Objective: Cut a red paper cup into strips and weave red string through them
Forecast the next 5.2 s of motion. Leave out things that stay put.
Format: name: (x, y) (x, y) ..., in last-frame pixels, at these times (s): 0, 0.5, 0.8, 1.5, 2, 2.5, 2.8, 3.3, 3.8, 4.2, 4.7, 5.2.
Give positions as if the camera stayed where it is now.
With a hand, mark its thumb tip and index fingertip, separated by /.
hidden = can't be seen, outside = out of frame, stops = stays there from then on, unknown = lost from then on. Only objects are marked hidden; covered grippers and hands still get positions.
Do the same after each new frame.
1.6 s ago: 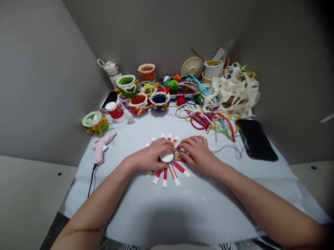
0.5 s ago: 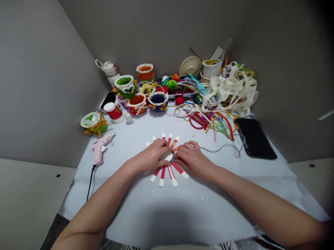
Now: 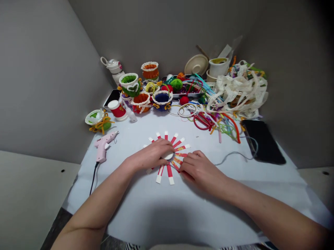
gray string: (225, 157) (232, 159) (232, 158) (197, 170) (200, 170) (196, 164) (233, 155) (232, 155) (234, 159) (239, 159) (229, 157) (229, 155)
left hand: (170, 161)/(175, 157) (170, 161)/(175, 157) (170, 161)/(176, 156) (171, 164)/(176, 157) (172, 164)/(175, 157) (170, 164)/(176, 157) (168, 162)/(176, 156) (163, 158)/(175, 158) (171, 165)/(174, 161) (169, 166)/(174, 161) (170, 164)/(175, 159) (172, 164)/(176, 156)
right hand: (180, 169)/(181, 173) (191, 172)/(193, 177) (189, 157)/(192, 161) (201, 156)/(200, 160) (207, 156)/(199, 156) (199, 155)/(203, 160) (185, 171)/(188, 167) (185, 161)/(184, 165) (191, 174)/(194, 182) (194, 168)/(194, 174) (183, 154)/(189, 160) (184, 153)/(184, 157)

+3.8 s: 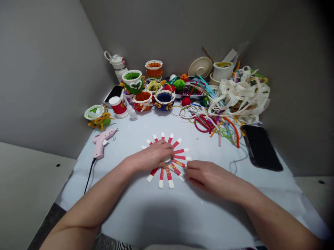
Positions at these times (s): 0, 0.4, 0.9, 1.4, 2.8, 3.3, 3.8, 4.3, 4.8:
gray string: (233, 163) (238, 164) (229, 161) (229, 159) (230, 163) (228, 159) (228, 161) (220, 167) (221, 158)
left hand: (170, 166)/(173, 161) (168, 166)/(173, 161) (168, 164)/(174, 160) (171, 165)/(175, 156) (170, 166)/(175, 156) (174, 167)/(176, 155) (164, 161)/(173, 159) (163, 163)/(173, 161) (163, 164)/(175, 164)
right hand: (190, 176)/(192, 184) (192, 170)/(192, 176) (183, 155)/(188, 161) (183, 154)/(183, 159) (184, 159)/(188, 162) (181, 154)/(185, 158) (183, 161)/(182, 165) (188, 178)/(190, 186) (182, 155)/(185, 160)

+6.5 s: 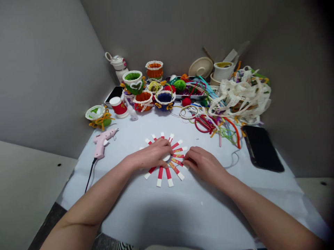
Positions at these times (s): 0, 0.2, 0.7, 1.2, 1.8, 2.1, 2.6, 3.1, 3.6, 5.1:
gray string: (232, 161) (226, 160) (226, 158) (229, 162) (228, 166) (234, 166) (227, 165) (226, 163) (220, 163) (222, 154)
left hand: (167, 164)/(173, 157) (168, 166)/(175, 161) (171, 166)/(171, 156) (171, 164)/(174, 158) (171, 167)/(175, 157) (170, 167)/(175, 157) (170, 167)/(176, 159) (162, 160)/(173, 159) (168, 165)/(172, 157) (163, 160)/(173, 159)
right hand: (184, 160)/(187, 163) (181, 155)/(185, 159) (180, 155)/(183, 158) (182, 160)/(183, 164) (189, 181)/(191, 190) (191, 168)/(193, 173) (180, 154)/(184, 160) (181, 159)/(179, 161) (183, 178)/(182, 185) (181, 159)/(180, 161)

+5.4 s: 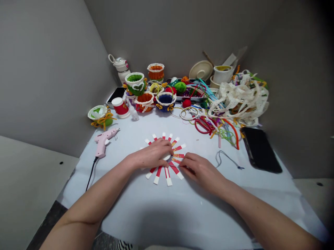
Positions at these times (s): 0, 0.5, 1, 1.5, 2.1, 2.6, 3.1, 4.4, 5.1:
gray string: (220, 153) (217, 161) (222, 151) (222, 150) (219, 157) (179, 168) (172, 161) (172, 172) (172, 162)
right hand: (182, 166)/(180, 170) (187, 179)/(189, 188) (181, 155)/(184, 159) (181, 154)/(183, 157) (183, 171)/(181, 177) (187, 166)/(188, 171) (180, 154)/(184, 158) (180, 180)/(181, 186) (180, 160)/(183, 164)

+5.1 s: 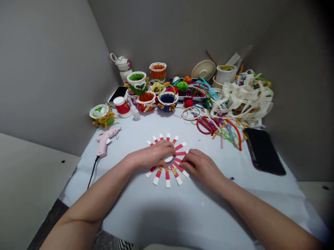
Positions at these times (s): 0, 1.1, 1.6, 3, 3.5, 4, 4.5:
gray string: (174, 162) (226, 175) (229, 186) (176, 161) (174, 160) (174, 173) (180, 171)
right hand: (182, 161)/(185, 164) (183, 171)/(183, 174) (187, 177)/(189, 184) (184, 154)/(188, 159) (184, 162)/(183, 165) (183, 182)/(188, 189) (189, 167)/(192, 172)

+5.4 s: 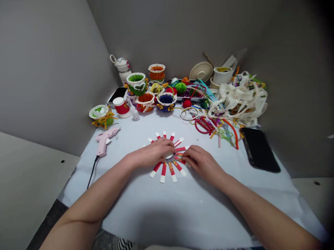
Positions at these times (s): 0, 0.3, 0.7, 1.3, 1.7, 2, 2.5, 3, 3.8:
gray string: (174, 158) (173, 159) (175, 175) (174, 162) (174, 160) (173, 158) (176, 170) (178, 172) (176, 160)
left hand: (165, 159)/(175, 157) (170, 163)/(174, 157) (170, 168)/(174, 160) (171, 168)/(176, 161) (172, 166)/(173, 153) (165, 158)/(174, 156) (171, 163)/(174, 155) (171, 167)/(174, 159) (174, 170)/(177, 155)
right hand: (183, 157)/(183, 160) (185, 167)/(184, 171) (186, 181)/(190, 191) (183, 155)/(186, 159) (182, 154)/(184, 158) (184, 157)/(181, 160) (186, 174)/(186, 181) (193, 171)/(193, 179) (183, 154)/(184, 158)

